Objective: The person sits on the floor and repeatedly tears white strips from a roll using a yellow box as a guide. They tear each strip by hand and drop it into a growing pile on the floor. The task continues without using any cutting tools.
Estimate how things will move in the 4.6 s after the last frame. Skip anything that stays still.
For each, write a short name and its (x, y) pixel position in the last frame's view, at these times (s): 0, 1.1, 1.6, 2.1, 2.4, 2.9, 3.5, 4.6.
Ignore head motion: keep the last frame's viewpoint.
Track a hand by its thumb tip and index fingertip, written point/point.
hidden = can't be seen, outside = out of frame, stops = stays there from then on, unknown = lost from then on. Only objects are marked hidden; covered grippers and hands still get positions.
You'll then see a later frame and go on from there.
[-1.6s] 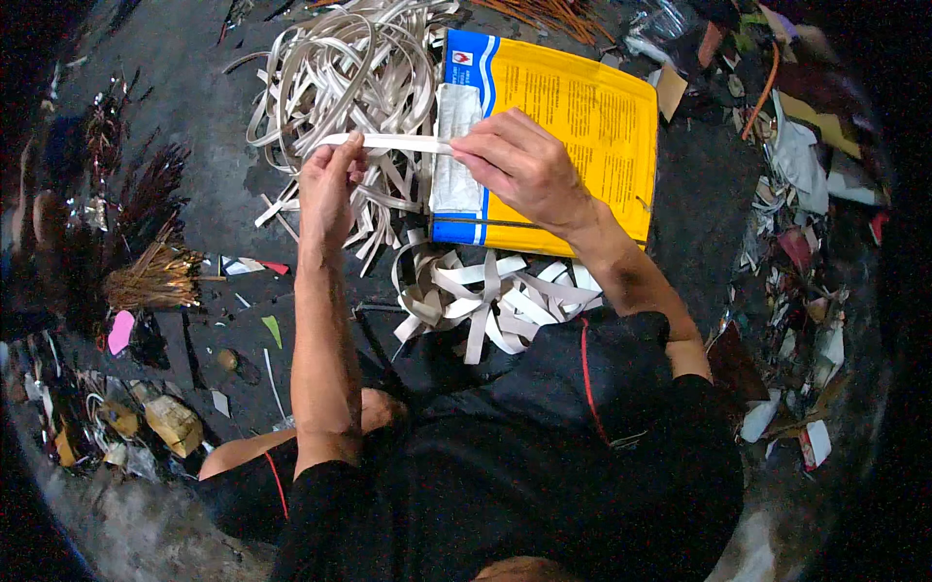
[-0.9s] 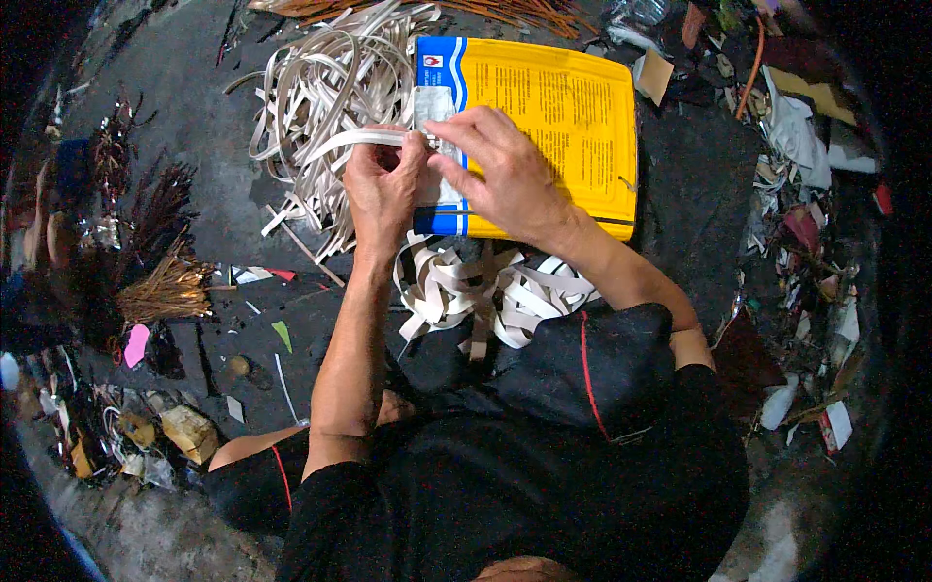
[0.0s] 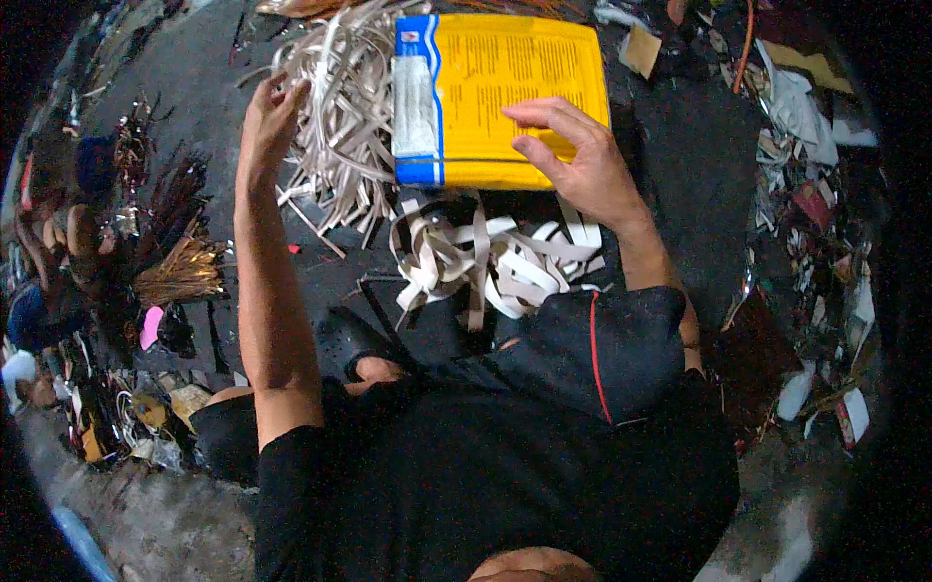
white strip: hidden hidden (603, 309) (534, 186) (472, 92) (494, 100) (544, 120) (560, 124)
left hand: (305, 72)/(300, 68) (471, 245)/(449, 239) (457, 241)/(447, 239) (524, 169)/(505, 113) (455, 101)/(439, 86) (303, 50)/(298, 61) (398, 106)/(397, 107) (396, 105)/(401, 114)
right hand: (524, 146)/(521, 122) (474, 218)/(498, 217) (695, 215)/(685, 217) (565, 144)/(544, 133) (521, 206)/(513, 137) (616, 161)/(602, 164) (562, 95)/(560, 83) (443, 113)/(423, 99)

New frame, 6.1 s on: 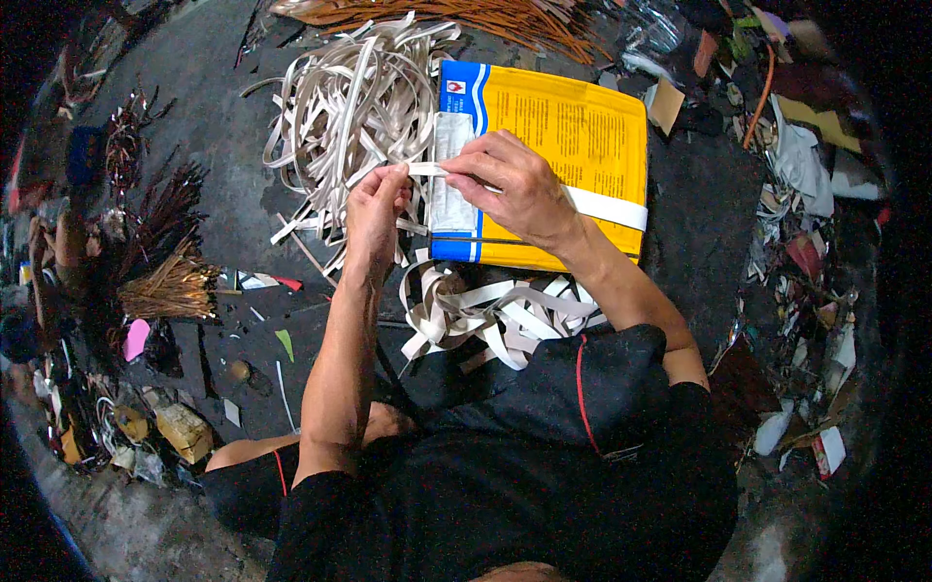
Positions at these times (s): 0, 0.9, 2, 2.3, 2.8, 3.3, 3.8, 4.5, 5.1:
white strip: (582, 201) (574, 201) (431, 173) (420, 171) (414, 179) (359, 164) (384, 133) (449, 146) (441, 156)
red-handled scissors: hidden hidden hidden hidden hidden (683, 392) (656, 377) (686, 318) hidden
left hand: (400, 167)/(406, 174) (407, 171)/(408, 185) (392, 167)/(402, 179) (424, 165)/(431, 184) (399, 176)/(403, 191) (397, 160)/(400, 172) (362, 133)/(366, 127) (412, 143)/(398, 152) (426, 144)/(409, 153)
right hand: (457, 183)/(452, 167) (454, 185)/(455, 174) (451, 187)/(451, 173) (452, 184)/(455, 172) (445, 192)/(446, 179) (467, 184)/(471, 168) (631, 369)/(638, 368) (647, 320)/(651, 317) unknown

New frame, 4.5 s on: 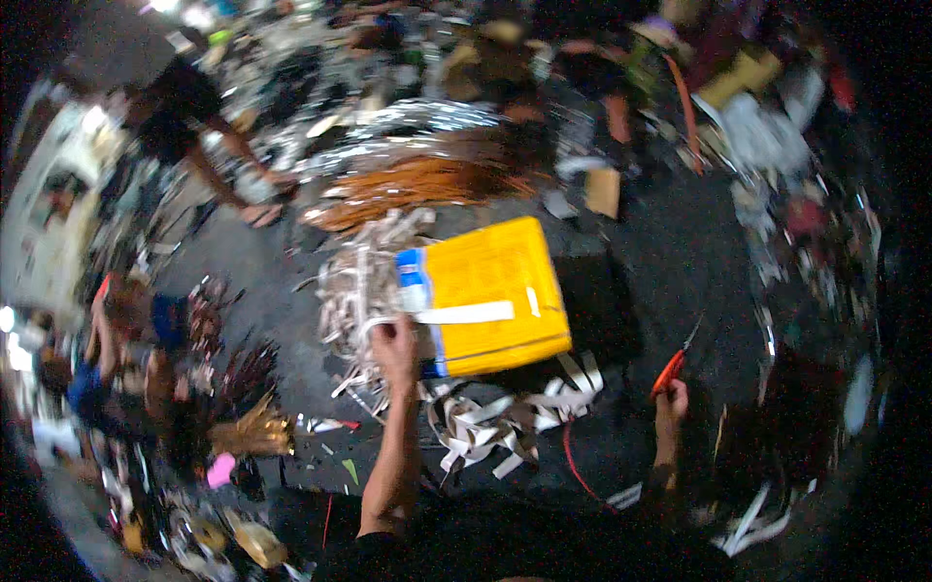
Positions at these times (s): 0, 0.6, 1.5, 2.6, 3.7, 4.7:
white strip: (419, 316) (413, 325) (391, 327) (391, 329) (383, 338) (381, 336)
red-handled scissors: (679, 359) (205, 179) hidden hidden hidden hidden
right hand: (653, 380)/(660, 375) (289, 176)/(291, 167) (415, 336)/(407, 322) (411, 333)/(411, 326) (410, 336)/(411, 329) (421, 336)/(419, 329)

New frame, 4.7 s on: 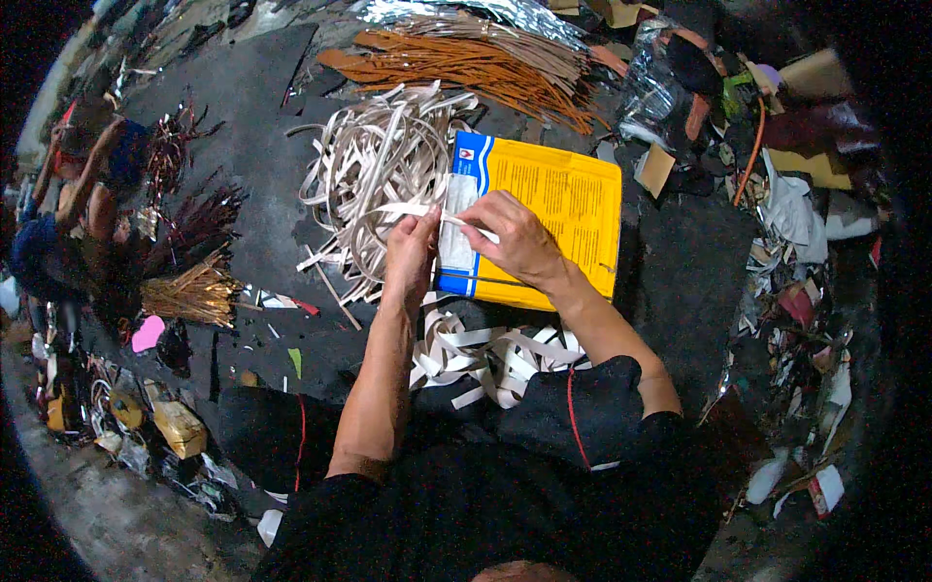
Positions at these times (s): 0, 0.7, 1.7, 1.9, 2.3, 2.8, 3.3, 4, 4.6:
white strip: (415, 210) (394, 211) (383, 207) (380, 208) (354, 123) hidden hidden hidden hidden
white strip: hidden hidden hidden hidden hidden hidden hidden (610, 324) (595, 289)
left hand: (435, 206)/(438, 222) (433, 206)/(439, 217) (432, 208)/(437, 221) (429, 206)/(434, 218) (380, 133)/(385, 139) (422, 163)/(427, 153) (498, 207)/(503, 193) (559, 344)/(548, 344) (541, 322)/(553, 293)
right hand: (469, 230)/(472, 221) (464, 229)/(467, 219) (466, 226)/(466, 217) (467, 231)/(460, 217) (479, 221)/(474, 198) (607, 335)/(598, 337) (561, 350)/(562, 342) (704, 289)/(704, 286) (681, 272)/(686, 274)

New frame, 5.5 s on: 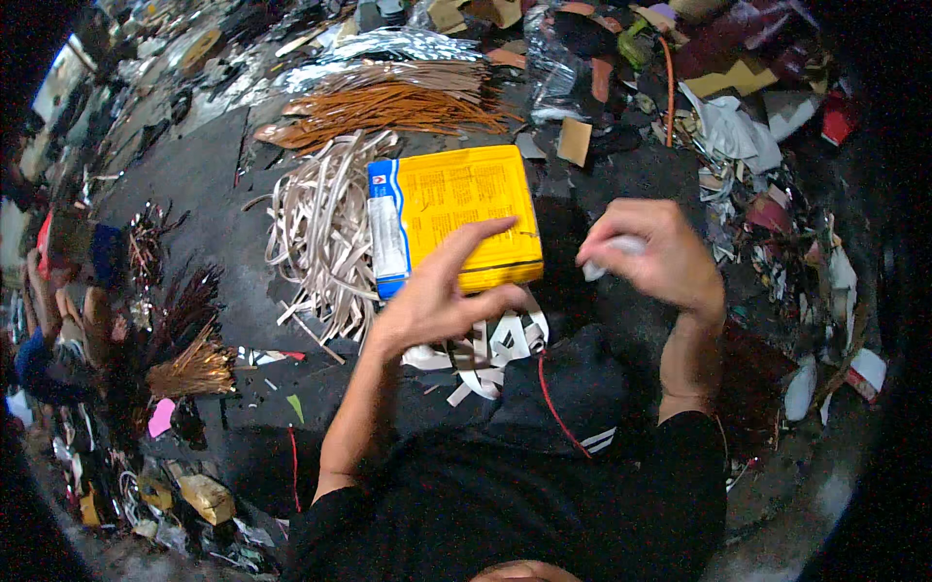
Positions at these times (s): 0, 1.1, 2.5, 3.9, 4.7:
white strip: (612, 255) (518, 238) (497, 233) (490, 232) (485, 236)
left hand: (505, 293)/(509, 235) (388, 257)/(381, 266) (375, 230)/(378, 239) (347, 243)/(358, 247) (369, 239)/(377, 247)
right hand: (601, 251)/(607, 245) (603, 225)/(602, 230) (397, 242)/(393, 232) stops

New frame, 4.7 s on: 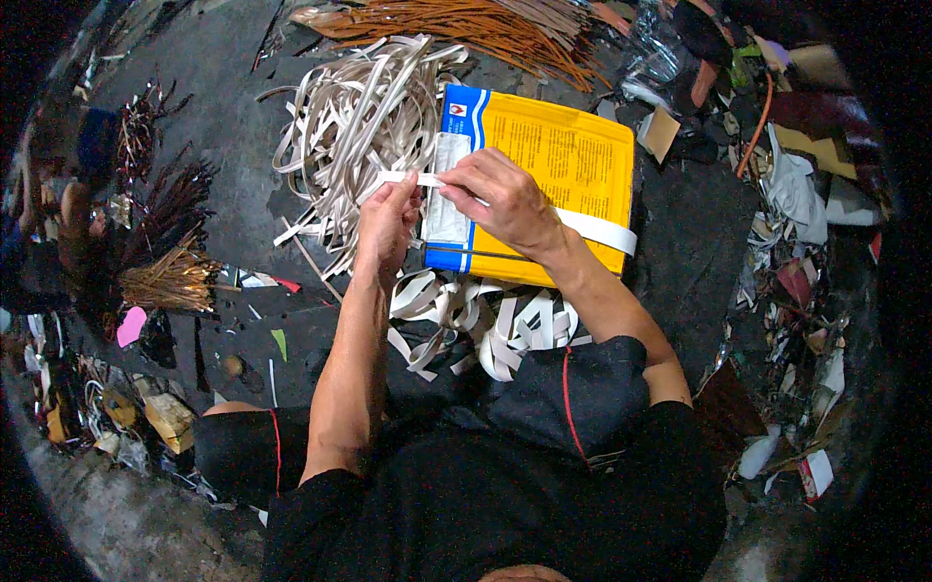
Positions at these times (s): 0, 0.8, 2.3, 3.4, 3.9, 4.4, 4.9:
white strip: (562, 218) (432, 185) (373, 177) (356, 177) (355, 181) (347, 182) (361, 61)
left hand: (412, 174)/(418, 185) (420, 180)/(428, 194) (409, 172)/(418, 185) (404, 174)/(408, 188) (391, 175)/(393, 188) (369, 176)/(372, 187) (361, 79)/(374, 82)
right hand: (451, 194)/(450, 181) (451, 196)/(449, 184) (445, 198)/(451, 189) (455, 196)/(454, 186) (455, 194)/(458, 188) (457, 198)/(454, 188) (498, 223)/(487, 179)

